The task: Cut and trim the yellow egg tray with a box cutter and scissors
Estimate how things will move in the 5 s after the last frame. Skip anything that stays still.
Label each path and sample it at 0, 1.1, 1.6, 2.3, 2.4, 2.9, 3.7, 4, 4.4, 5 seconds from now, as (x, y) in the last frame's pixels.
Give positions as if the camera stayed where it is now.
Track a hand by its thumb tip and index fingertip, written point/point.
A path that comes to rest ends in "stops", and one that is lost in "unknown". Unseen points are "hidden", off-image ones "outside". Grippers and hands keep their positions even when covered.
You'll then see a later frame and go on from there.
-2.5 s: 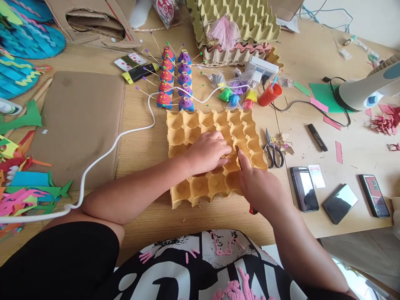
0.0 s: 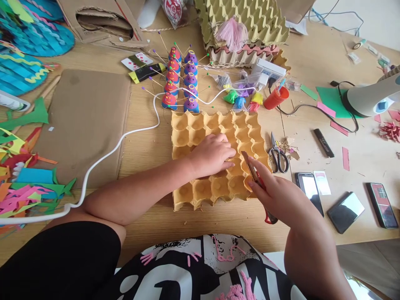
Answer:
red and black box cutter: (258, 183) (302, 177) (268, 187) (266, 185) (264, 185) (263, 185) (261, 186) (265, 183) (262, 184) (264, 188)
right hand: (251, 180)/(249, 158) (284, 161)/(277, 158) (254, 179)/(258, 173) (249, 175)/(257, 170) (248, 175)/(256, 172) (249, 175)/(253, 174) (248, 175)/(252, 174) (246, 174)/(253, 169) (245, 173)/(252, 168) (249, 176)/(252, 173)

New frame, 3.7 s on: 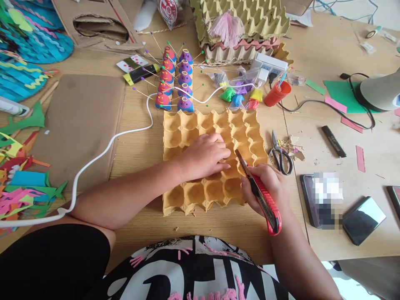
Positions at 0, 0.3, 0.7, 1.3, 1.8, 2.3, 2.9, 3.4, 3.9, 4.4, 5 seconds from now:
red and black box cutter: (258, 189) (262, 186) (259, 187) (261, 192) (257, 190) (263, 196) (258, 187) (262, 191) (263, 191) (258, 187) (261, 194)

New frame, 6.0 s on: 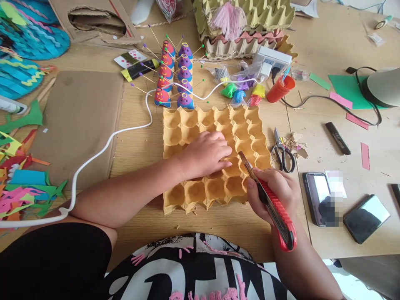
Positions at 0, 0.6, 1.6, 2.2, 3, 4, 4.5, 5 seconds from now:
red and black box cutter: (267, 197) (269, 199) (273, 200) (274, 200) (274, 200) (269, 197) stops

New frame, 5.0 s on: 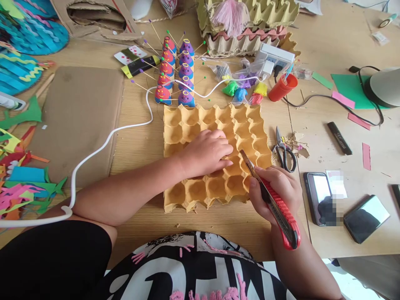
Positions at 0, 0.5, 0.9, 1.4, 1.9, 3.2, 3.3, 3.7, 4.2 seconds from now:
red and black box cutter: (269, 196) (262, 189) (260, 187) (267, 194) (261, 187) (262, 191) (265, 197) (266, 200) (280, 201)
right hand: (250, 178)/(252, 176) (247, 176)/(248, 174) (246, 176)/(248, 172) (247, 176)/(251, 175) (247, 175)/(251, 173) (248, 175)/(250, 176) (249, 175)/(251, 177) (251, 177)/(253, 181) (258, 180)/(261, 178)

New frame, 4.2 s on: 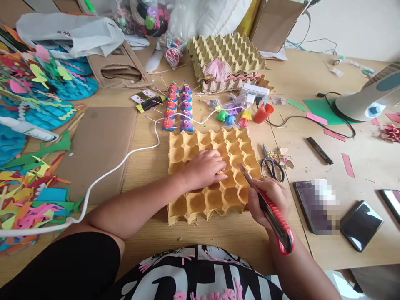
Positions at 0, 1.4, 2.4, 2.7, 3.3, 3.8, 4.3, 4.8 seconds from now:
red and black box cutter: (266, 205) (250, 195) (255, 200) (253, 198) stops
right hand: (247, 188)/(249, 187) (240, 184)/(241, 184) (240, 185)/(241, 186) (240, 184)/(241, 185) (238, 185)/(240, 185) (238, 183)/(241, 182) (241, 185)/(243, 187) (240, 184)/(241, 183)

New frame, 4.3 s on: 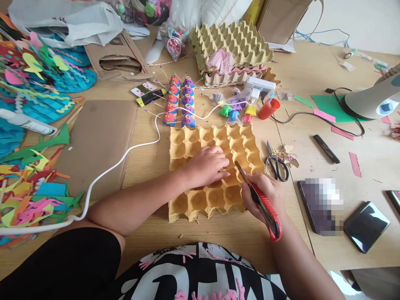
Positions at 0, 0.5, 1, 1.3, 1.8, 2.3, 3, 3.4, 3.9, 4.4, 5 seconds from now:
red and black box cutter: (258, 198) (256, 196) (263, 204) (262, 203) (264, 204) (270, 201) (262, 199) (256, 194) (260, 199) (257, 194) (258, 196)
right hand: (244, 183)/(246, 186) (243, 182)/(244, 182) (247, 187)/(247, 188) (245, 186)/(247, 188) (247, 187)/(247, 187) (253, 184)/(255, 184) (245, 184)/(247, 183) stops

